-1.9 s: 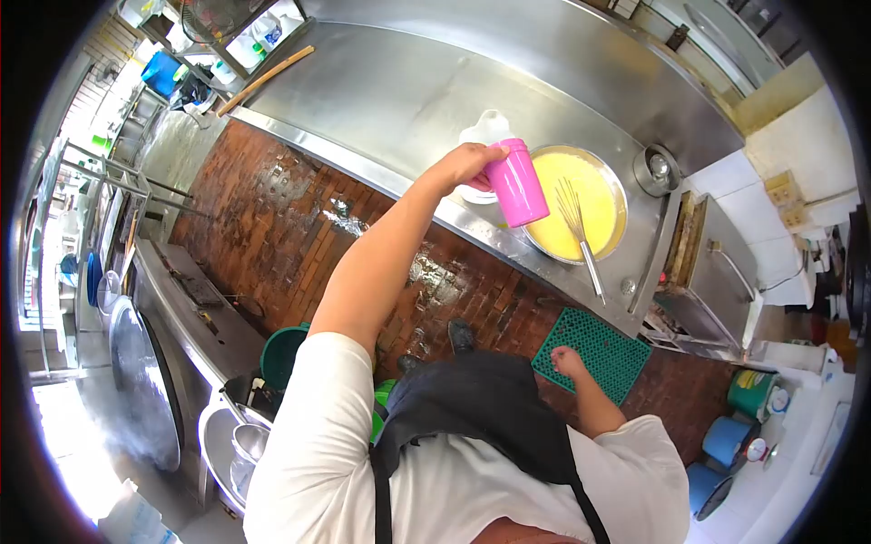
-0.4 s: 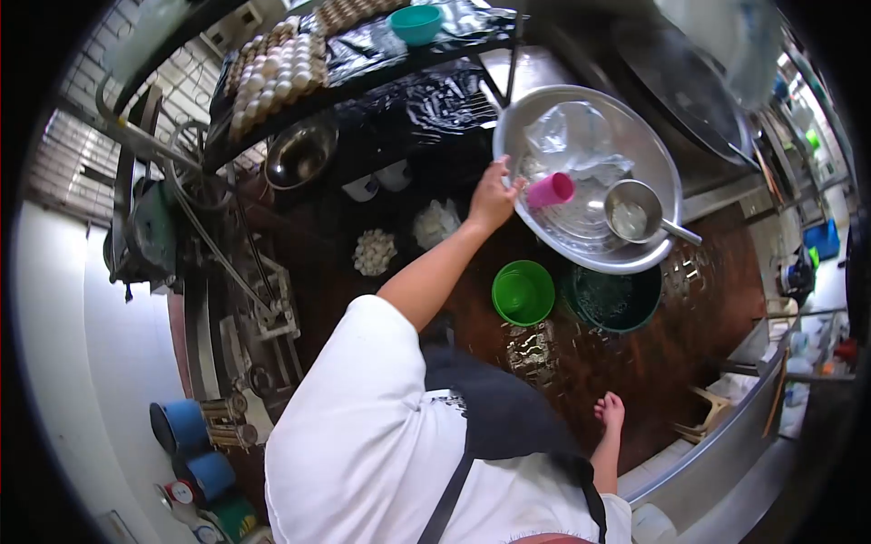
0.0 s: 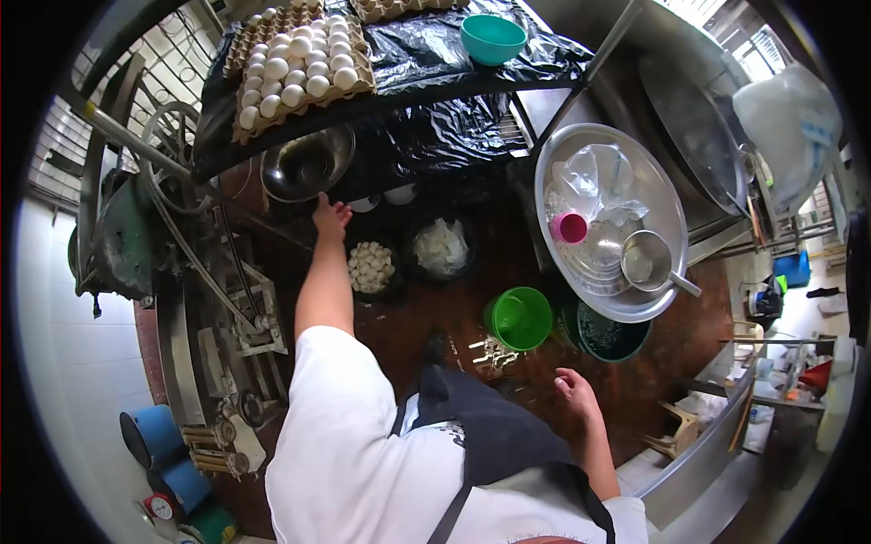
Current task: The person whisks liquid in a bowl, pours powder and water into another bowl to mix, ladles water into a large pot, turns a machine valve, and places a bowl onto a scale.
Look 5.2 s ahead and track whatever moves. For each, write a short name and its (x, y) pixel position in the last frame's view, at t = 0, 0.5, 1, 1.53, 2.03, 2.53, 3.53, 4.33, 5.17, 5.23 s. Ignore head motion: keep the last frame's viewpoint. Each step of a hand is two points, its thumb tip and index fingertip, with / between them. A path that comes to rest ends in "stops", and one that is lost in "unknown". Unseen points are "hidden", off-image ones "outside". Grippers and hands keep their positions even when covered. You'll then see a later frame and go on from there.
steel mixing bowl: (308, 162) (306, 166) (445, 232) (566, 240) (601, 256) (619, 277) (678, 404) (678, 501) stops
small white plastic bag of powder: hidden hidden hidden hidden hidden hidden (566, 108) (703, 464) (682, 498) (678, 497)
left hand: (321, 191)/(335, 200) (312, 186)/(318, 190) (392, 268)/(397, 262) (315, 23)/(325, 5) unknown
right hand: (558, 381)/(559, 371) (558, 380)/(561, 372) (534, 317)/(552, 302) (583, 329)/(584, 316) (606, 343)/(608, 330) (612, 358)/(614, 346) (656, 450)/(652, 438) (666, 502)/(661, 497) (678, 505)/(673, 508) (672, 502)/(668, 506)

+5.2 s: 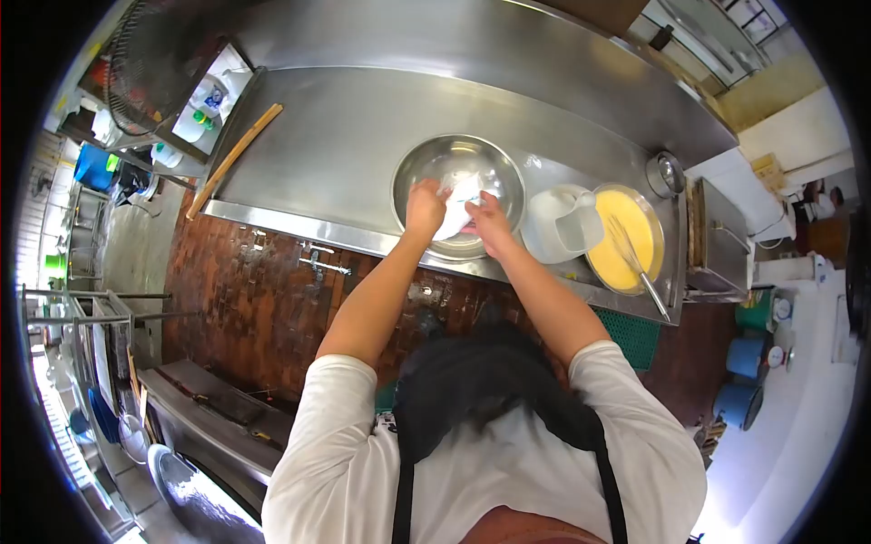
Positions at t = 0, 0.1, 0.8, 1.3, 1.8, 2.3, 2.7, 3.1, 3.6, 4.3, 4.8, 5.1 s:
small white plastic bag of powder: (456, 211) (454, 206) (454, 214) (456, 209) (454, 208) (457, 188) (460, 198) (466, 197) (465, 200) (462, 196) stops
left hand: (452, 192)/(442, 190) (448, 195)/(438, 197) (450, 204)/(448, 196) (452, 199)/(452, 190) (439, 192)/(442, 182) (457, 196)/(461, 180) (451, 184)/(452, 180) (464, 185)/(462, 184) (460, 185)/(457, 183) (463, 177)/(457, 173) (455, 184)/(452, 184) (465, 178)/(462, 173)
right hand: (471, 203)/(475, 193) (471, 212)/(476, 199) (459, 220)/(457, 216) (463, 221)/(462, 220) (477, 210)/(477, 203) (477, 182)/(484, 172) (472, 184)/(472, 183) (481, 183)/(484, 183) (474, 185)/(477, 183) stops

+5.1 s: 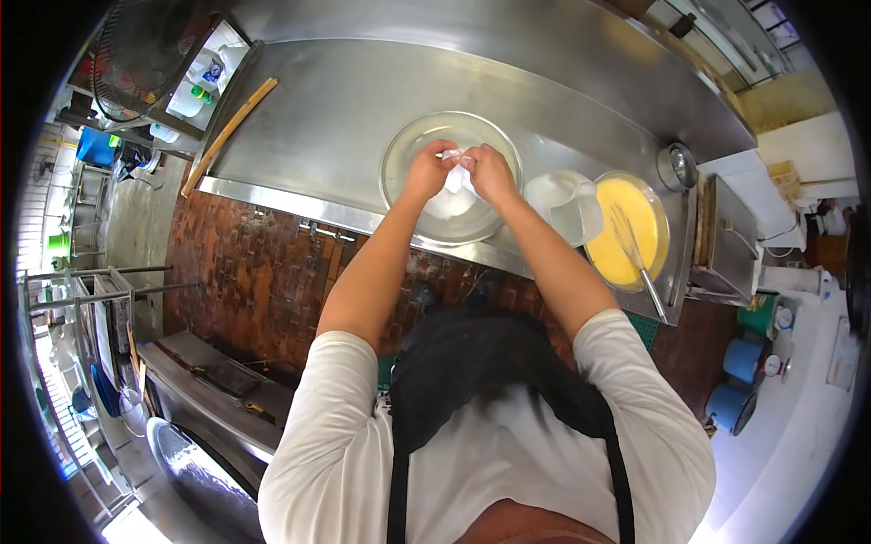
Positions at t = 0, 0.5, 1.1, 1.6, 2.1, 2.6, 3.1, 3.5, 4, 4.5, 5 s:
small white plastic bag of powder: (457, 173) (460, 170) (459, 176) (456, 168) (450, 162) (458, 159) (443, 167) (453, 176) (449, 163) (451, 152) (465, 145)
left hand: (456, 159)/(454, 153) (441, 156)/(439, 149) (453, 167)/(449, 154) (455, 151)/(452, 150) (437, 149)/(437, 146) (449, 160)/(444, 150) (432, 177)/(429, 168) (442, 180)/(444, 168) (444, 164)/(441, 157) (448, 165)/(443, 155) (406, 213)/(408, 210)
right hand: (464, 165)/(464, 160) (475, 165)/(474, 155) (465, 155)/(464, 150) (466, 168)/(465, 159) (467, 161)/(470, 155) (466, 154)/(469, 139) (465, 160)/(461, 155) (470, 166)/(463, 162) (466, 160)/(456, 152) (455, 168)/(460, 154) (466, 157)/(476, 147)

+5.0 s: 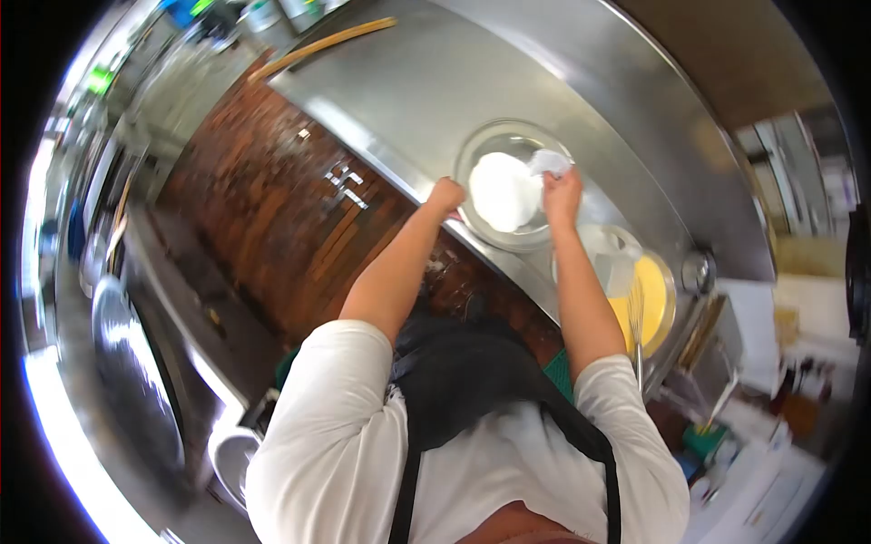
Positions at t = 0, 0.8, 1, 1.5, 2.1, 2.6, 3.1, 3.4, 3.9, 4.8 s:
pink plastic cup: hidden (334, 491) (334, 491) (334, 491) (321, 535) (336, 397) (356, 372) (351, 369) (333, 395) (360, 428)
steel mixing bowl: (514, 185) (405, 408) (425, 462) (484, 516) (437, 465) (396, 427) (394, 425) (393, 425) (387, 425) (386, 431)
small white plastic bag of powder: (550, 163) (399, 368) (411, 405) hidden hidden hidden hidden hidden hidden hidden
left hand: (463, 197)/(465, 195) (428, 446)/(418, 439) (460, 483)/(454, 480) (512, 515)/(510, 514) (471, 475)/(469, 473) (425, 451)/(425, 449) (415, 448)/(413, 448) (412, 451)/(411, 451) (404, 453)/(404, 454) (401, 453)/(399, 454)
right hand: (546, 174)/(558, 170) (399, 374)/(394, 369) (413, 411)/(409, 403) outside/(363, 540) (323, 530)/(315, 528) (330, 397)/(320, 389) (345, 374)/(346, 366) (353, 368)/(355, 364) (341, 392)/(340, 394) (355, 437)/(355, 433)

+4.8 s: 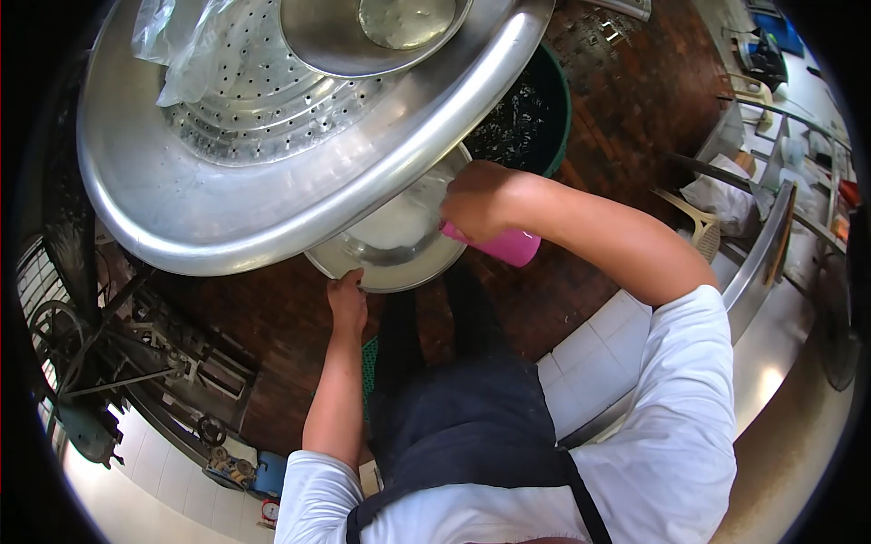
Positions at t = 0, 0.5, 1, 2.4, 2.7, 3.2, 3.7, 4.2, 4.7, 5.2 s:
pink plastic cup: (498, 241) (509, 213) (484, 160) (465, 213) (489, 246) (515, 171) (479, 157) (492, 135) (486, 183) (475, 257)
right hand: (471, 225)/(473, 220) (492, 191)/(494, 167) (476, 129)/(483, 130) (493, 234)/(490, 230) (451, 232)/(451, 225) (501, 149)/(505, 134) (477, 135)/(486, 135) (497, 155)/(497, 154) (522, 212)/(519, 206) (437, 247)/(442, 238)

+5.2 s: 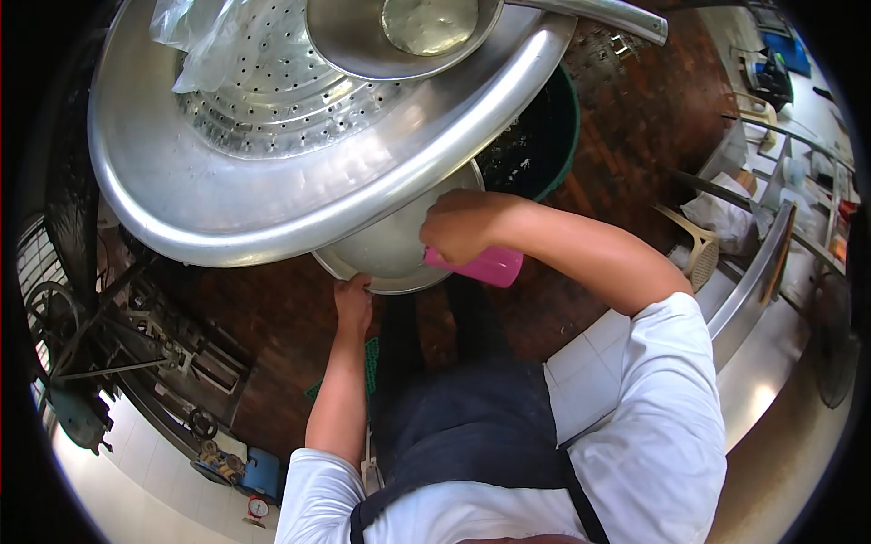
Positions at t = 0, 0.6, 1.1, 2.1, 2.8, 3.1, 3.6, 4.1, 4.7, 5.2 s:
pink plastic cup: (482, 264) (530, 176) (493, 170) (512, 189) (537, 396) (571, 465) (675, 509) (678, 508) (711, 474) (739, 389)
steel mixing bowl: (397, 237) (407, 236) (410, 234) (401, 231) (445, 269) (541, 332) (690, 390) (690, 423) (673, 417) (680, 411)
left hand: (369, 277)/(361, 271) (367, 271)/(359, 266) (368, 275)/(358, 268) (365, 276)/(354, 258) (378, 333)/(374, 296) (455, 382)/(459, 340) (654, 416)/(667, 386) (695, 409)/(697, 398) (688, 393)/(687, 385) (697, 388)/(692, 379)
right hand: (446, 252)/(451, 243) (529, 149)/(531, 144) (492, 144)/(496, 138) (537, 222)/(532, 216) (504, 378)/(508, 367) (590, 443)/(584, 428) (674, 513)/(673, 507) (669, 516)/(667, 516) (705, 480)/(703, 482) (734, 391)/(732, 388)

